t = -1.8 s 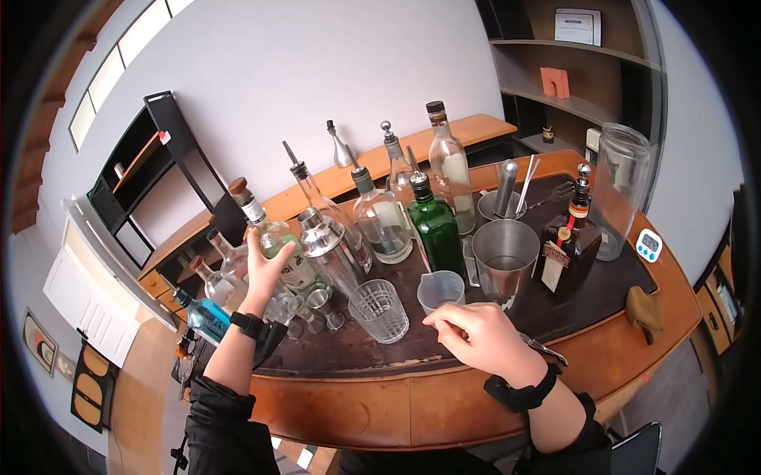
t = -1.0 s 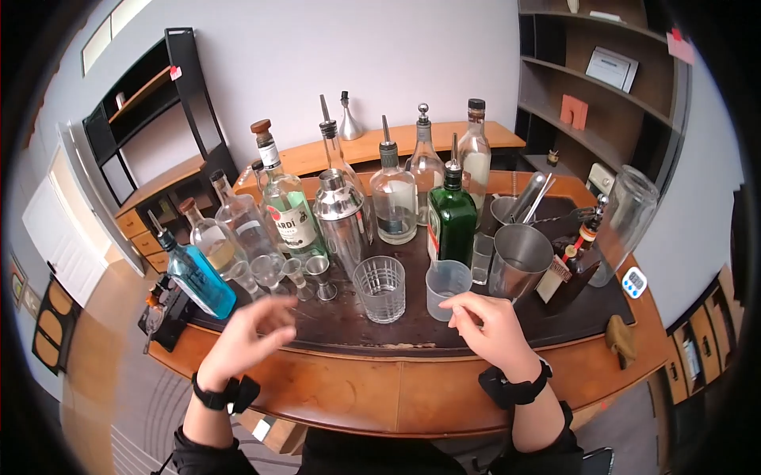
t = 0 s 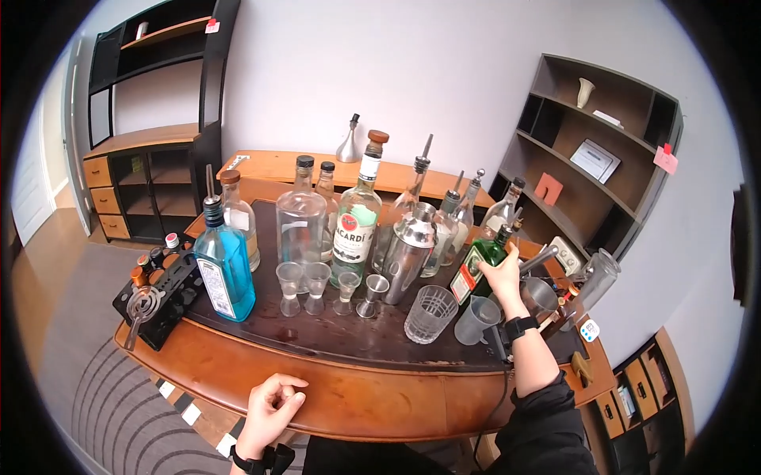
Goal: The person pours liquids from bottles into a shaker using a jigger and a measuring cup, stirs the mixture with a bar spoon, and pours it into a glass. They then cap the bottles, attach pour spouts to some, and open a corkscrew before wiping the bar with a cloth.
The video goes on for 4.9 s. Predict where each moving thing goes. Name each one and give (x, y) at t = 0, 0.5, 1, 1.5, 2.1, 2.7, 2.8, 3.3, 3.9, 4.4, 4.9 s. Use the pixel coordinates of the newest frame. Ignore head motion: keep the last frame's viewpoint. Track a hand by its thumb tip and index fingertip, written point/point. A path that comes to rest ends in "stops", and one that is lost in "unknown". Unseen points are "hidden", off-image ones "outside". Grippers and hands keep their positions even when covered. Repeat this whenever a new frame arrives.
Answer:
green Jägermeister bottle with pour spout: (480, 266) (504, 233) (419, 383) (337, 383) (304, 340) (294, 316) (291, 313) (293, 300) (290, 293) (285, 288) (285, 287)
left hand: (303, 396)/(302, 386) (299, 391)/(301, 383) (400, 436)/(368, 358) (387, 397)/(348, 335) (348, 350)/(339, 283) (333, 341)/(335, 276) (329, 340)/(333, 276) (329, 332)/(346, 269) (320, 324)/(345, 264) (310, 320)/(344, 260) (307, 317)/(348, 257)
right hand: (480, 264)/(513, 243) (514, 229)/(550, 195) (472, 410)/(475, 312) (494, 349)/(488, 315) (504, 333)/(503, 308) (504, 335)/(505, 310) (504, 335)/(505, 310) (503, 337)/(503, 312) stops

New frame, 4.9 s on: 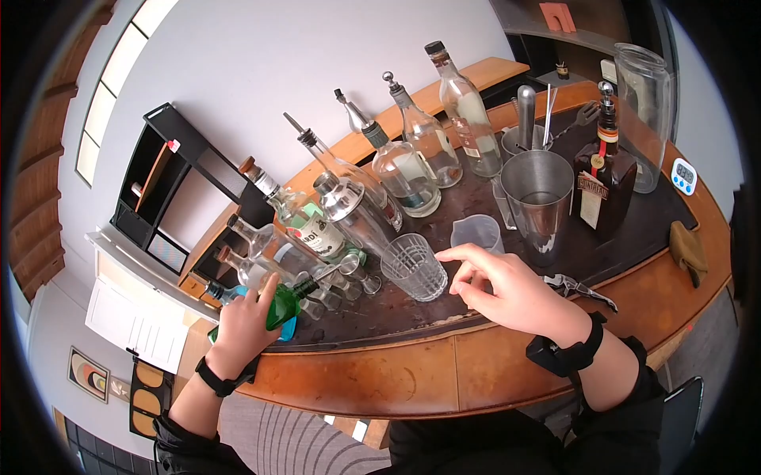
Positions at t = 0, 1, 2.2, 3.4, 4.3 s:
green Jägermeister bottle with pour spout: (262, 315) (286, 336) (311, 358) (272, 374) (295, 367)
left hand: (276, 332)/(274, 275) (288, 344)/(253, 309) (326, 389)/(294, 340) (251, 351)/(238, 328) (227, 335)/(245, 322)
right hand: (460, 290)/(446, 260) (456, 282)/(440, 265) (244, 332)/(246, 339) (284, 323)/(265, 316) (299, 364)/(294, 331)

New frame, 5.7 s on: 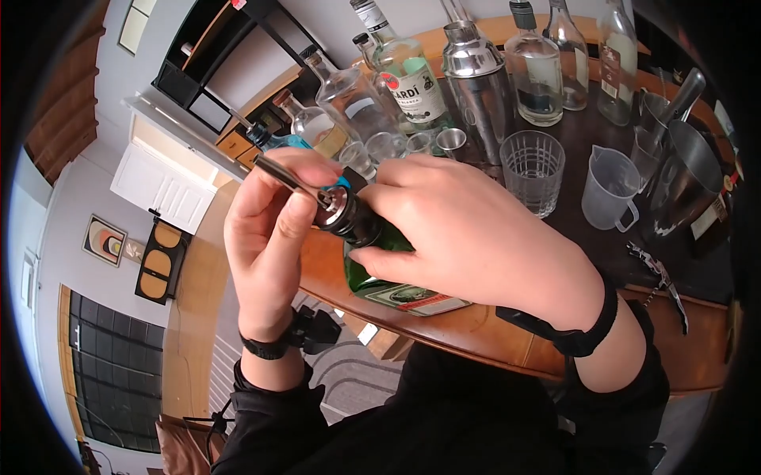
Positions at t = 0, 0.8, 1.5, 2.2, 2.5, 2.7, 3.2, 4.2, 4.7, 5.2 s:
green Jägermeister bottle with pour spout: (392, 268) (394, 266) (393, 265) (396, 267) (395, 264) (396, 259) (391, 257) (329, 276) (326, 274) (331, 244)
left hand: (304, 190)/(323, 173) (325, 243)/(322, 190) (330, 235)/(302, 180) (285, 208)/(290, 157) (282, 176)/(304, 152) (289, 172)/(320, 158) (275, 194)/(306, 194) (335, 248)/(313, 194) (332, 260)/(306, 226) (343, 254)/(311, 220)
right hand: (376, 255)/(396, 218) (372, 262)/(396, 221) (375, 258)/(399, 223) (384, 257)/(403, 217) (356, 241)/(360, 186) (353, 235)/(352, 191) (352, 252)/(347, 207) (353, 190)/(320, 171) (339, 204)/(318, 176) (346, 206)/(333, 171)

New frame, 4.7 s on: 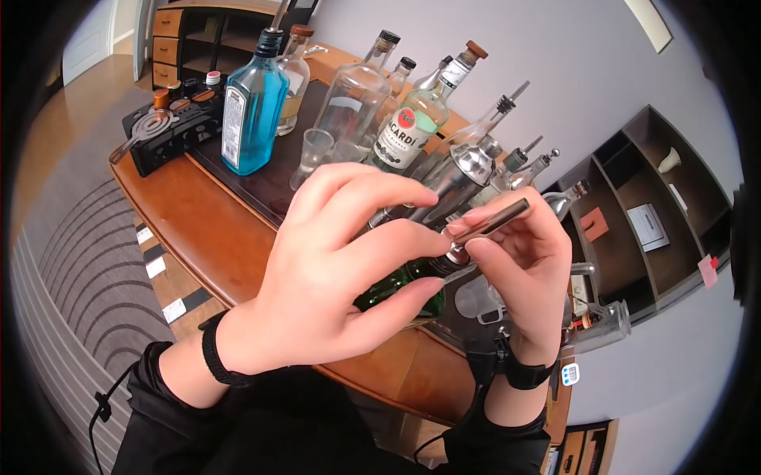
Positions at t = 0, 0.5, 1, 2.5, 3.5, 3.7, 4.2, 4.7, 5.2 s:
green Jägermeister bottle with pour spout: (396, 293) (395, 261) hidden (398, 282) (397, 303) (396, 305) (396, 305) (398, 315) (403, 291)
left hand: (409, 283)/(431, 245) (406, 278)/(431, 240) (409, 310)/(442, 275) (397, 269)/(424, 233) (415, 243)/(437, 236) (419, 245)/(442, 238) (418, 241)/(444, 233) (415, 279)/(446, 261) (394, 316)/(426, 219)
right hand: (463, 247)/(474, 219) (452, 246)/(474, 220) (481, 254)/(494, 231) (485, 266)/(482, 248) (451, 274)/(479, 254) (453, 272)/(478, 265) (454, 268)/(477, 262) (460, 289)/(475, 266) (494, 274)/(503, 247)

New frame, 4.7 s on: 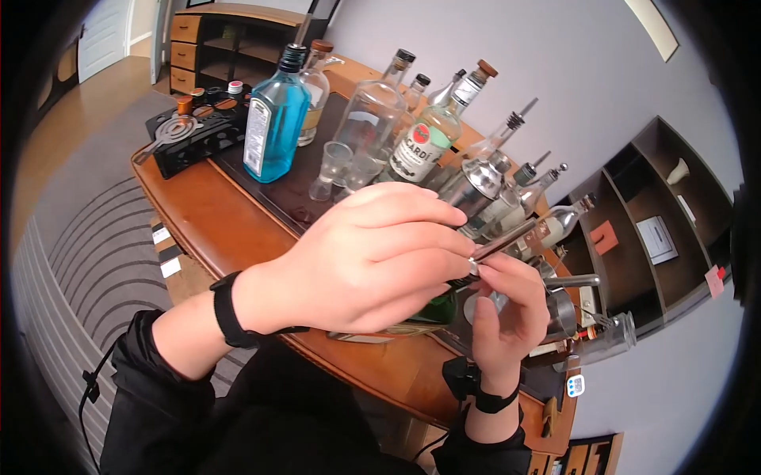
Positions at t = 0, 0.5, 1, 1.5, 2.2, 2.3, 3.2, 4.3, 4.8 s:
green Jägermeister bottle with pour spout: (410, 313) (414, 292) (376, 296) (371, 273) (506, 261) (522, 257) (514, 233) (514, 253) (514, 253)
left hand: (427, 280)/(454, 265) (408, 313)/(438, 228) (381, 335)/(376, 245) (386, 290)/(371, 227) (513, 294)/(512, 207) (521, 268)/(513, 182) (411, 189)/(418, 185) (394, 167)/(399, 166) (378, 159)/(384, 155)
right hand: (467, 293)/(481, 271) (498, 280)/(506, 254) (584, 283)/(588, 276) (622, 310)/(618, 300) (525, 298)/(552, 244) (531, 279)/(561, 237) (517, 225)/(541, 221) (554, 265)/(546, 258) (564, 271)/(562, 263)

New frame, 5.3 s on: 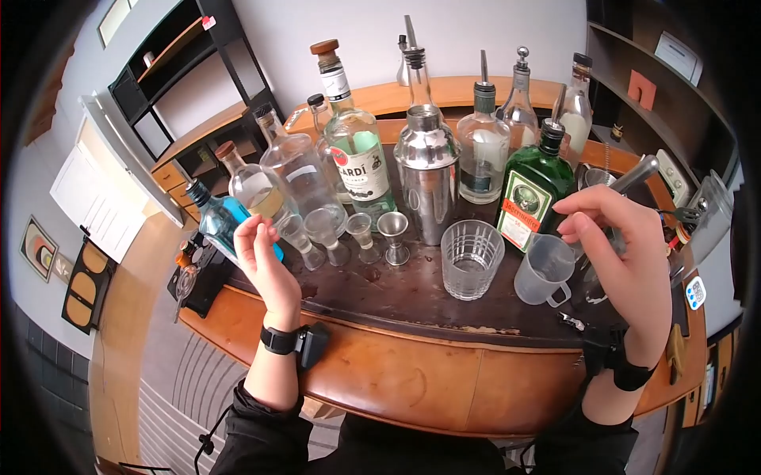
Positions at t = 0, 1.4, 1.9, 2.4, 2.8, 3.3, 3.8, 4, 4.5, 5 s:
steel cocktail shaker with strainer top: (427, 175) (425, 180) (421, 165) (374, 262) (402, 337) (388, 337) (381, 375) (378, 368) (377, 350) (377, 360)
left hand: (260, 227)/(258, 217) (266, 227)/(262, 219) (262, 227)/(262, 220) (266, 225)/(269, 218) (297, 246)/(302, 232) (437, 413)/(346, 300) (419, 441)/(374, 345) (404, 443)/(353, 338) (418, 419)/(356, 345) (409, 419)/(361, 345)
right hand: (578, 217)/(569, 209) (407, 181)/(446, 101) (404, 155)/(440, 109) (328, 307)/(383, 107) (368, 406)/(385, 286) (368, 401)/(399, 307) (374, 450)/(400, 351) (359, 448)/(393, 339) (353, 421)/(384, 325) (358, 422)/(389, 338)

